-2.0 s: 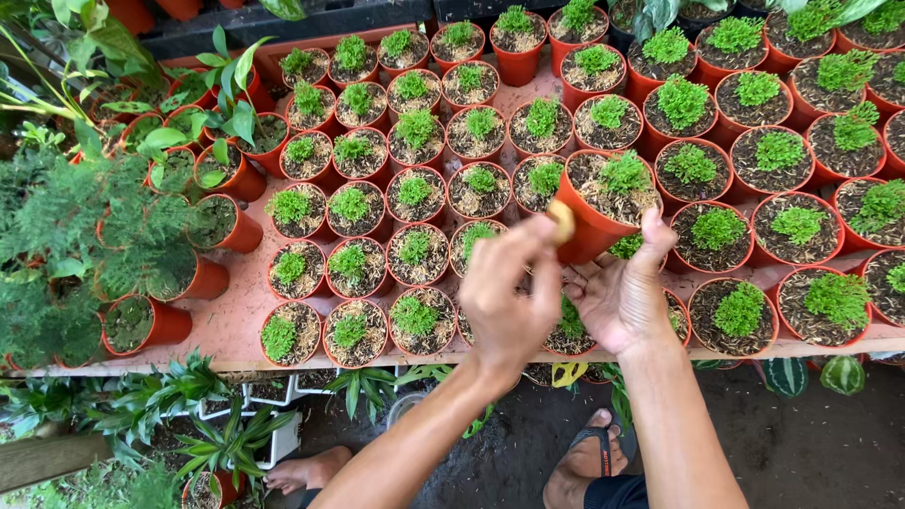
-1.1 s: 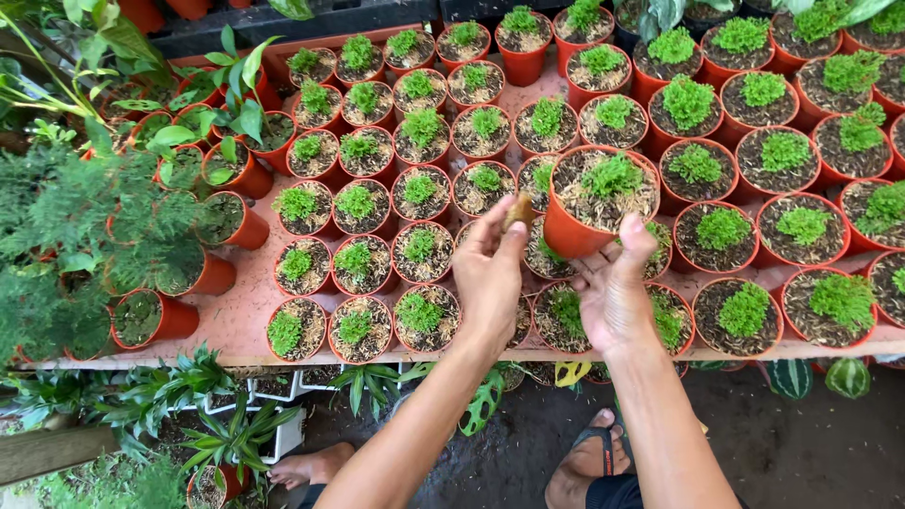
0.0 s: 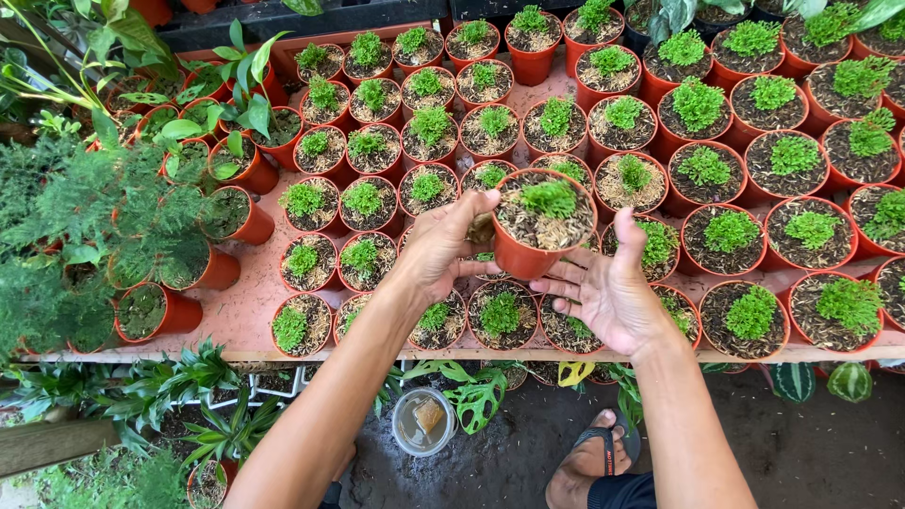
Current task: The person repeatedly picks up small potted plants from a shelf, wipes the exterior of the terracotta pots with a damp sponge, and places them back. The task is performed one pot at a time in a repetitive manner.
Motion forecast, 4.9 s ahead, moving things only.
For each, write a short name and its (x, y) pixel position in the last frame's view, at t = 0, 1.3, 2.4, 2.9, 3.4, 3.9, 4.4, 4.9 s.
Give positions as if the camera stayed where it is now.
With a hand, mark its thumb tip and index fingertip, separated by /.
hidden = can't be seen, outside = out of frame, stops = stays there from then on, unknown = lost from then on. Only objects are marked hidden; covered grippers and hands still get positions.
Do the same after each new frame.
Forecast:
small terracotta-colored pot with green plant: (540, 222) (585, 204) (582, 209) (589, 202) (593, 205) (601, 200) stops
small yellow sponge: (479, 229) (528, 198) (540, 173) (547, 207) (599, 244) (536, 211) (604, 238) (559, 197)
left hand: (494, 194)/(498, 213) (532, 225)/(521, 194) (534, 196)/(532, 170) (553, 237)/(545, 206) (593, 268)/(604, 243) (536, 237)/(531, 215) (589, 278)/(609, 247) (538, 227)/(550, 197)
right hand: (634, 215)/(537, 252) (650, 216)/(560, 239) (654, 215)/(557, 246) (641, 222)/(568, 236) (630, 218)/(570, 228) (642, 217)/(569, 231) (642, 218)/(584, 232) (644, 219)/(572, 233)

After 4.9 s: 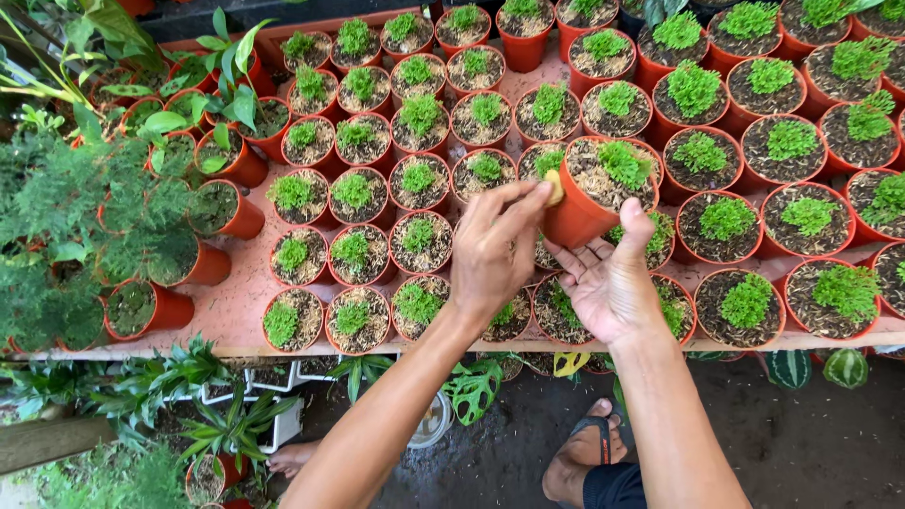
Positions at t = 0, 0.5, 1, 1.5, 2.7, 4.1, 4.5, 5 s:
small terracotta-colored pot with green plant: (601, 188) (598, 190) (595, 195) (593, 196) (572, 198) (571, 191) (586, 198) (587, 196)
small yellow sponge: (553, 187) (572, 218) (554, 211) (548, 224) hidden (557, 217) (540, 244) (509, 181)
left hand: (533, 218)/(544, 186) (542, 248)/(565, 229) (520, 229)/(537, 217) (511, 237)/(535, 233) (428, 409)/(430, 408) (555, 245)/(563, 221) (514, 263)/(535, 248) (501, 204)/(500, 180)
right hand: (639, 207)/(567, 224) (658, 201)/(568, 218) (668, 194)/(564, 226) (676, 197)/(563, 228) (628, 207)/(565, 227) (641, 202)/(556, 225) (655, 204)/(557, 228) (660, 197)/(560, 219)

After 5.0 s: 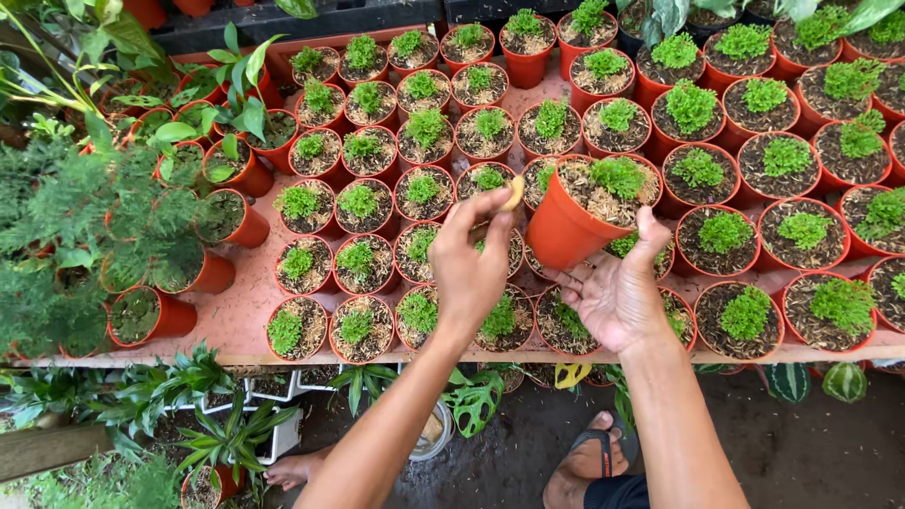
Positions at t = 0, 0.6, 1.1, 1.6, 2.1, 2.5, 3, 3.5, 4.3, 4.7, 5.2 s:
small terracotta-colored pot with green plant: (590, 208) (587, 204) (595, 204) (588, 203) (564, 207) (552, 229) (565, 219) (584, 206) (601, 205) (585, 207) (574, 206)
small yellow sponge: (513, 192) (549, 206) (551, 265) (537, 195) (530, 194) (525, 193) (519, 193) (575, 240) (543, 304) (475, 271) (502, 255)
left hand: (505, 216)/(504, 191) (546, 235)/(545, 210) (543, 280)/(557, 268) (539, 218)/(535, 195) (518, 203)/(516, 194) (509, 208)/(512, 207) (516, 217)/(519, 189) (566, 267)/(581, 243) (518, 314)/(534, 303) (475, 240)/(495, 264) (532, 218)/(529, 249)
right hand: (661, 210)/(562, 230) (649, 212)/(557, 232) (651, 218)/(567, 238) (620, 224)/(570, 229) (606, 228)/(544, 246) (620, 221)/(542, 251) (632, 219)/(553, 246) (651, 222)/(561, 242) (668, 220)/(573, 236) (636, 231)/(585, 234) (618, 231)/(571, 239)

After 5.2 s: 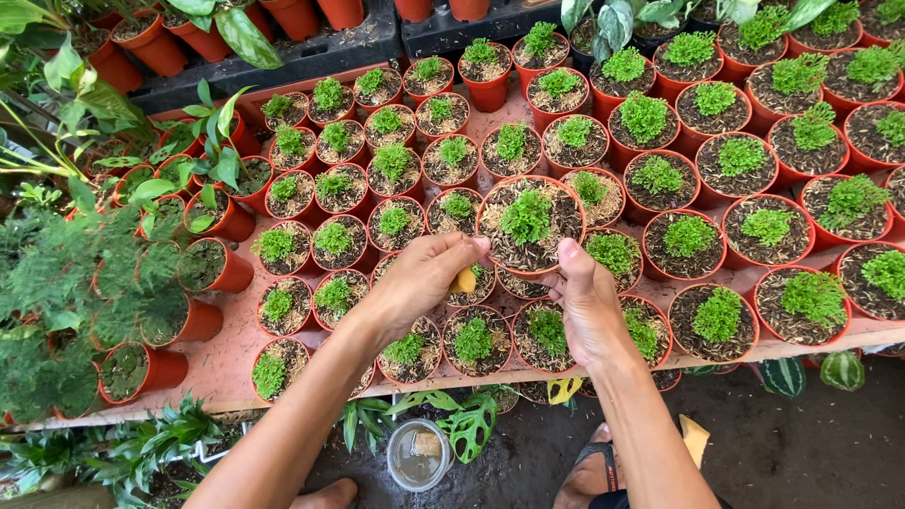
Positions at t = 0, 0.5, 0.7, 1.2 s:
small terracotta-colored pot with green plant: (530, 226) (533, 202) (521, 135) (495, 54)
small yellow sponge: (464, 280) (475, 242) (467, 182) (480, 83)
left hand: (487, 243)/(491, 271) (487, 211)/(482, 242) (469, 152)/(478, 173) (474, 64)/(481, 87)
right hand: (569, 248)/(536, 256) (597, 234)/(550, 227) (624, 211)/(555, 215) (636, 190)/(550, 202)

